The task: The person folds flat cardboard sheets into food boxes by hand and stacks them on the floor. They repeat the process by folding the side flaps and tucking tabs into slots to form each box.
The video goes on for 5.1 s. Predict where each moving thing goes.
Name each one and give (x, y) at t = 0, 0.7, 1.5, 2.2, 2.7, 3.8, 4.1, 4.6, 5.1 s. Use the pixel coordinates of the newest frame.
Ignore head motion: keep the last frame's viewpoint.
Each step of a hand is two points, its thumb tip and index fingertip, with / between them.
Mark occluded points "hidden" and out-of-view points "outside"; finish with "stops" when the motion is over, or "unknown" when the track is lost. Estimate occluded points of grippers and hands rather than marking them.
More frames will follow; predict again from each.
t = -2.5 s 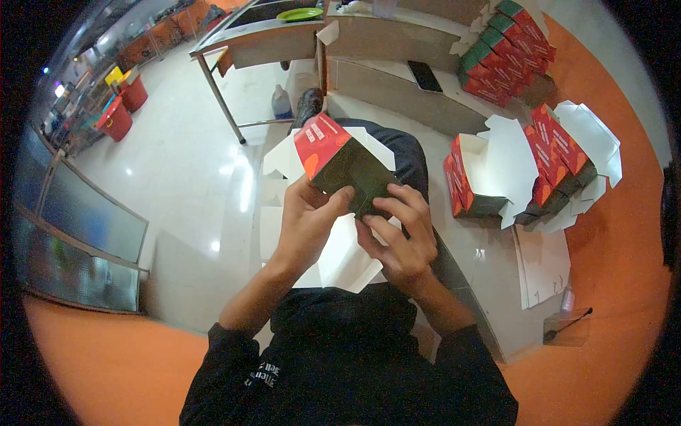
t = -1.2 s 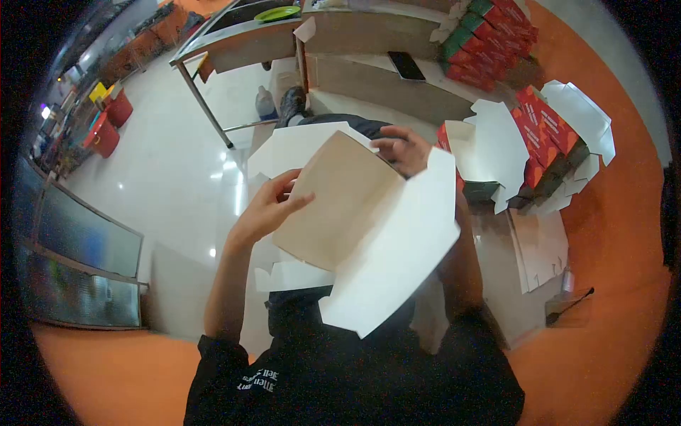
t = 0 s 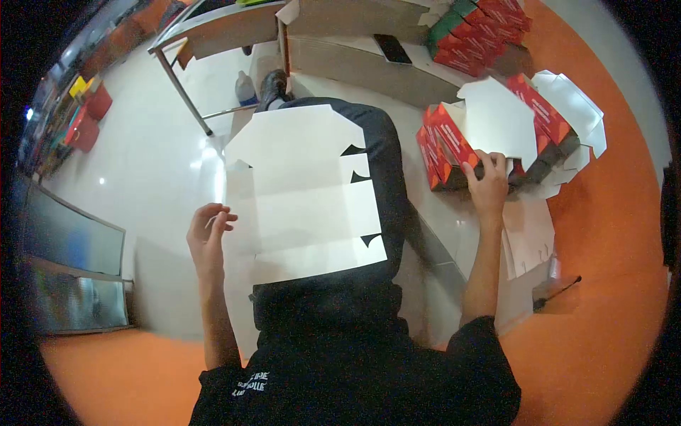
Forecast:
red and green cardboard food box: (306, 197) (306, 197) (299, 202) (285, 171) (233, 19) (301, 60) (315, 57) (293, 70) (299, 67)
left hand: (223, 212)/(222, 206) (214, 222)/(214, 219) (265, 236)/(259, 223) (302, 218)/(287, 194) (262, 27)/(261, 20) (306, 77)/(307, 66) (290, 87)/(298, 80) (273, 72)/(274, 63) (286, 68)/(283, 61)
right hand: (467, 164)/(478, 152) (456, 143)/(466, 135) (358, 212)/(361, 201) (331, 202)/(340, 188) (333, 54)/(361, 17) (313, 78)/(318, 71) (322, 66)/(319, 48) (302, 74)/(308, 63) (312, 77)/(312, 65)

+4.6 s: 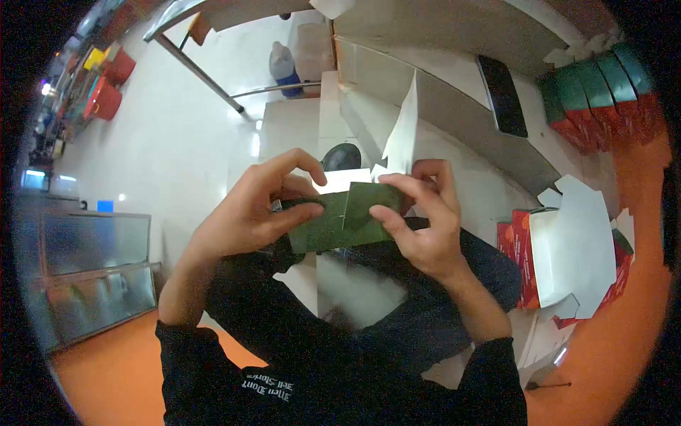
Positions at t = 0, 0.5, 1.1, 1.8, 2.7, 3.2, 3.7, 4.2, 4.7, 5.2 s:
red and green cardboard food box: (356, 202) (370, 209) (390, 154) (355, 185) (360, 178) (345, 160) (342, 233) (336, 214) (352, 218) (581, 293)
left hand: (316, 209)/(316, 182) (342, 221)/(337, 208) (255, 247)/(255, 163) (352, 171)/(346, 149) (366, 175)/(373, 139) (363, 204)/(374, 185) (336, 241)/(341, 233) (325, 232)/(340, 220) (346, 234)/(359, 195) (274, 157)/(266, 102)
right hand: (375, 212)/(388, 183) (392, 229)/(395, 199) (457, 220)/(488, 131) (374, 237)/(394, 196) (389, 218)/(401, 180) (416, 202)/(434, 167) (397, 261)/(400, 239) (373, 225)/(372, 203) (373, 258)/(375, 232) (568, 348)/(602, 326)

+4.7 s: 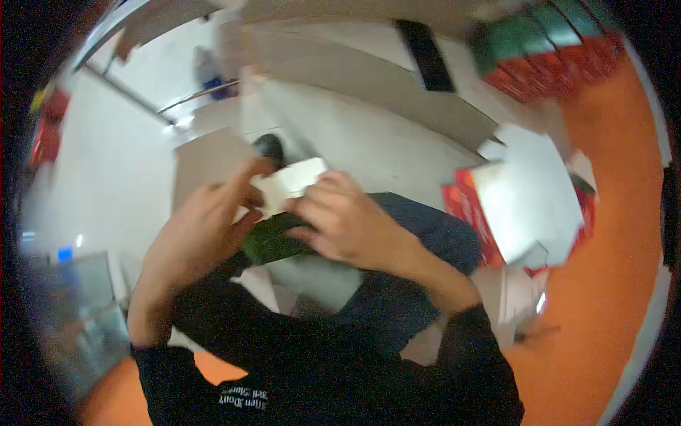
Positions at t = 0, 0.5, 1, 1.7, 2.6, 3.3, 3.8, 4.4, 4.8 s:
red and green cardboard food box: (524, 197) (524, 197) (524, 197) (534, 214) (536, 213) (329, 128) (380, 169) (369, 163) (380, 137)
red and green cardboard food box: (266, 202) (536, 231) (552, 180) (368, 150) (370, 152) (423, 119) (356, 103) (322, 121) (319, 137)
left hand: (259, 220)/(265, 176) (164, 155)/(149, 103) (263, 212)/(268, 154) (325, 167)/(308, 155) (329, 172)/(312, 155) (310, 187)/(308, 161) (323, 208)/(327, 185) (335, 172)/(341, 163) (322, 203)/(341, 179)
right hand: (298, 241)/(293, 212) (538, 303)/(577, 269) (474, 199)/(500, 190) (474, 203)/(498, 182) (524, 236)/(524, 226) (394, 184)/(387, 174) (339, 227)/(350, 201) (356, 198)/(364, 161) (353, 164)/(360, 130)

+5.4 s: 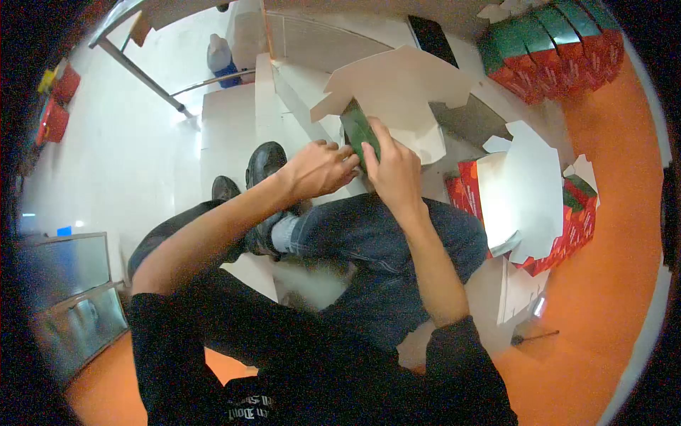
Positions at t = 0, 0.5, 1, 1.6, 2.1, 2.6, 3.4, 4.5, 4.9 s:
red and green cardboard food box: (394, 117) (385, 122) (392, 120) (389, 121) (405, 135) (420, 140) (392, 123) (383, 122) (383, 122)
red and green cardboard food box: (347, 138) (340, 142) (341, 137) (341, 138) (356, 148) (373, 178) (383, 183) hidden hidden
red and green cardboard food box: (516, 194) (516, 194) (516, 194) (516, 194) (516, 194) (516, 194) (516, 194) (515, 189) (549, 180)
left hand: (351, 176)/(352, 161) (364, 182)/(355, 166) (363, 182)/(355, 166) (363, 182)/(359, 169) (372, 190)/(366, 173) (380, 194)/(375, 163) (367, 146)/(343, 124) (354, 144)/(342, 123) (363, 168)/(365, 170)
right hand: (367, 147)/(374, 118) (367, 167)/(375, 143) (366, 165)/(375, 140) (367, 165)/(377, 149) (372, 130)/(380, 126) (372, 137)/(377, 139) (421, 140)/(429, 123) (473, 183)/(474, 181) (506, 186)/(507, 174)

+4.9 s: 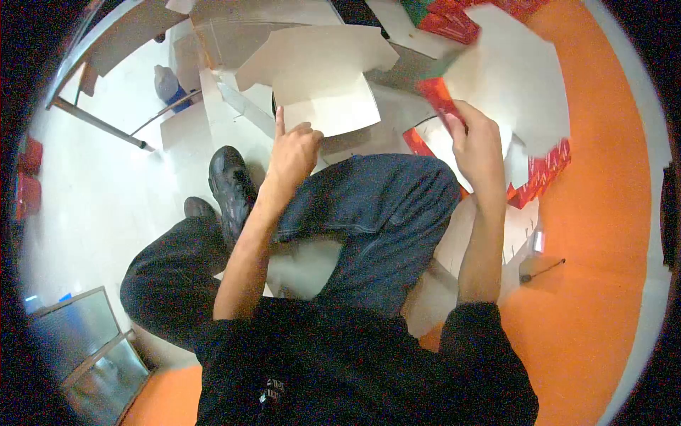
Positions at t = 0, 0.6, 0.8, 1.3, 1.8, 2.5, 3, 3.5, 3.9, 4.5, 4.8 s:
red and green cardboard food box: (321, 91) (321, 91) (321, 91) (316, 95) (310, 99) (312, 100) (313, 101) (312, 105) hidden hidden hidden
red and green cardboard food box: (495, 96) (326, 70) (338, 66) (344, 67) (346, 61) (354, 61) (350, 67) (356, 77) (366, 82) (380, 88) (379, 88)
left hand: (313, 141)/(316, 142) (324, 154)/(320, 142) (321, 151)/(320, 137) (315, 142)/(313, 117) (329, 146)/(330, 131) (332, 147)/(331, 134) (333, 142)/(328, 133) (335, 146)/(332, 136) (344, 152)/(341, 138) (345, 146)/(342, 122) (341, 146)/(338, 119)
right hand: (452, 113)/(450, 102) (347, 122)/(341, 116) (361, 115)/(354, 109) (332, 115)/(341, 110) (341, 119)/(346, 109) (337, 114)/(340, 104) (344, 123)/(349, 113) (344, 133)/(348, 125) (333, 93)/(339, 87) (348, 100)/(351, 95) (340, 102)/(346, 104)

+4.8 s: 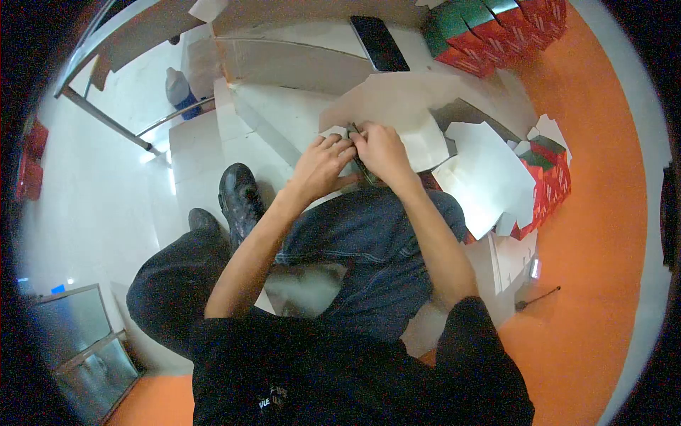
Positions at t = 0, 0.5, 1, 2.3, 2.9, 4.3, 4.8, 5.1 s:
red and green cardboard food box: hidden (363, 166) hidden (352, 155) (349, 156) hidden hidden hidden
red and green cardboard food box: hidden (363, 173) hidden (355, 161) (349, 162) hidden hidden hidden
red and green cardboard food box: (402, 128) (366, 120) (366, 122) (366, 114) (362, 115) (356, 109) (352, 113) (351, 117)
red and green cardboard food box: (482, 181) (482, 181) (482, 181) (482, 181) (482, 181) (487, 177) (492, 171) (518, 182)
left hand: (356, 177)/(356, 151) (333, 134)/(316, 123) (316, 144)/(314, 131) (325, 96)/(322, 98) (312, 115)/(312, 102) (360, 156)/(359, 157) (327, 171)/(324, 166) (315, 165)/(315, 167)
right hand: (359, 135)/(364, 136) (402, 121)/(409, 111) (410, 138)/(414, 136) (405, 136)/(409, 129) (396, 146)/(401, 135) (423, 182)/(437, 181) (437, 163)/(452, 169) (486, 145)/(492, 163)

